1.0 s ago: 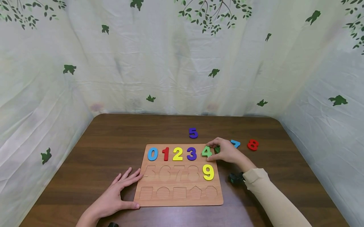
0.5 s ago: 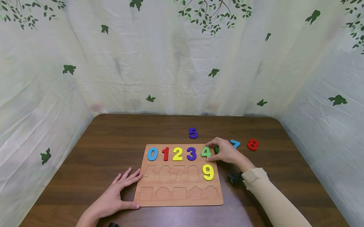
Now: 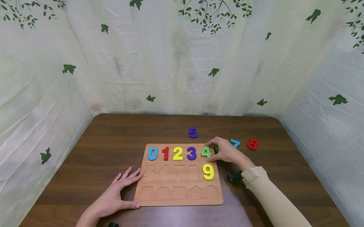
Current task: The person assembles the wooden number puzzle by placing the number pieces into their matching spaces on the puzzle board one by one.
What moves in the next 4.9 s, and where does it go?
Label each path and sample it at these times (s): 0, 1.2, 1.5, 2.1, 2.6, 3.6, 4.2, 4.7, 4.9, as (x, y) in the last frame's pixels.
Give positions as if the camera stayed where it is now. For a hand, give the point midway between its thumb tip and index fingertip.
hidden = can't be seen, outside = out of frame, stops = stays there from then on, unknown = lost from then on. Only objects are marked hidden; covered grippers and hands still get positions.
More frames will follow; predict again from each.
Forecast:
right hand: (200, 152) (200, 153) (200, 153) (200, 152) (197, 142) (191, 133) (189, 132) stops

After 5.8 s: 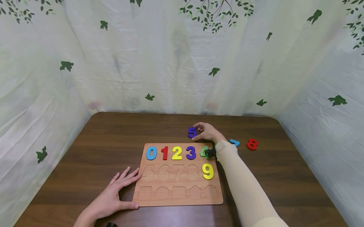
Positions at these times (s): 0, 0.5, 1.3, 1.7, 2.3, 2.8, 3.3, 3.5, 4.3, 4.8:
purple number 5 piece: (192, 132) (192, 133) (193, 134) (189, 132) (179, 137) (169, 144) (161, 153) (157, 158) (149, 173) (148, 173)
right hand: (187, 133) (187, 133) (188, 134) (184, 133) (174, 138) (164, 146) (156, 155) (153, 160) (145, 174) (144, 174)

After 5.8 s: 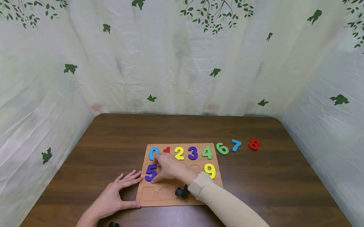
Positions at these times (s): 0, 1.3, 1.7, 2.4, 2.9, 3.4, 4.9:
right hand: (147, 173) (166, 154) (184, 146) (209, 143) (212, 146) (212, 148) (215, 149)

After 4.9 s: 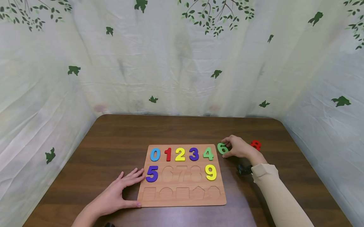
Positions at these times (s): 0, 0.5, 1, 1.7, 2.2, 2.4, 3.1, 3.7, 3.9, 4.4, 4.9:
green number 6 piece: (222, 149) (221, 148) (218, 146) (206, 150) (193, 156) (189, 159) (174, 166) (168, 172) stops
right hand: (216, 150) (214, 148) (211, 147) (200, 151) (187, 158) (182, 161) (167, 169) (162, 175) stops

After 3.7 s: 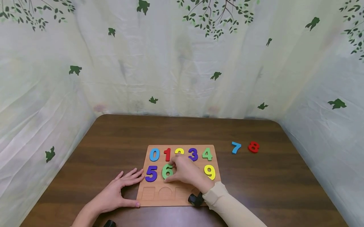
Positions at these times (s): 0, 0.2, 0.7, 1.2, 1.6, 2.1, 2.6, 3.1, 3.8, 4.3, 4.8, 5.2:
right hand: (161, 174) (161, 174) (160, 175) (161, 175) (162, 176) (168, 167) (187, 153) (205, 144) (226, 138) (231, 140) (229, 144) (227, 147)

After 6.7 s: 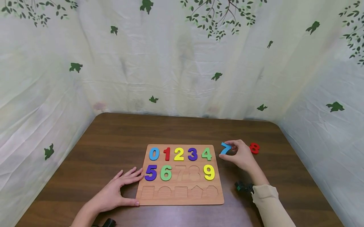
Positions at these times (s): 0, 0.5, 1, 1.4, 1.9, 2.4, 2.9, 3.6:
blue number 7 piece: (226, 148) (212, 151) (196, 160) (186, 167) (182, 171) stops
right hand: (217, 149) (203, 154) (187, 162) (177, 169) (172, 174) stops

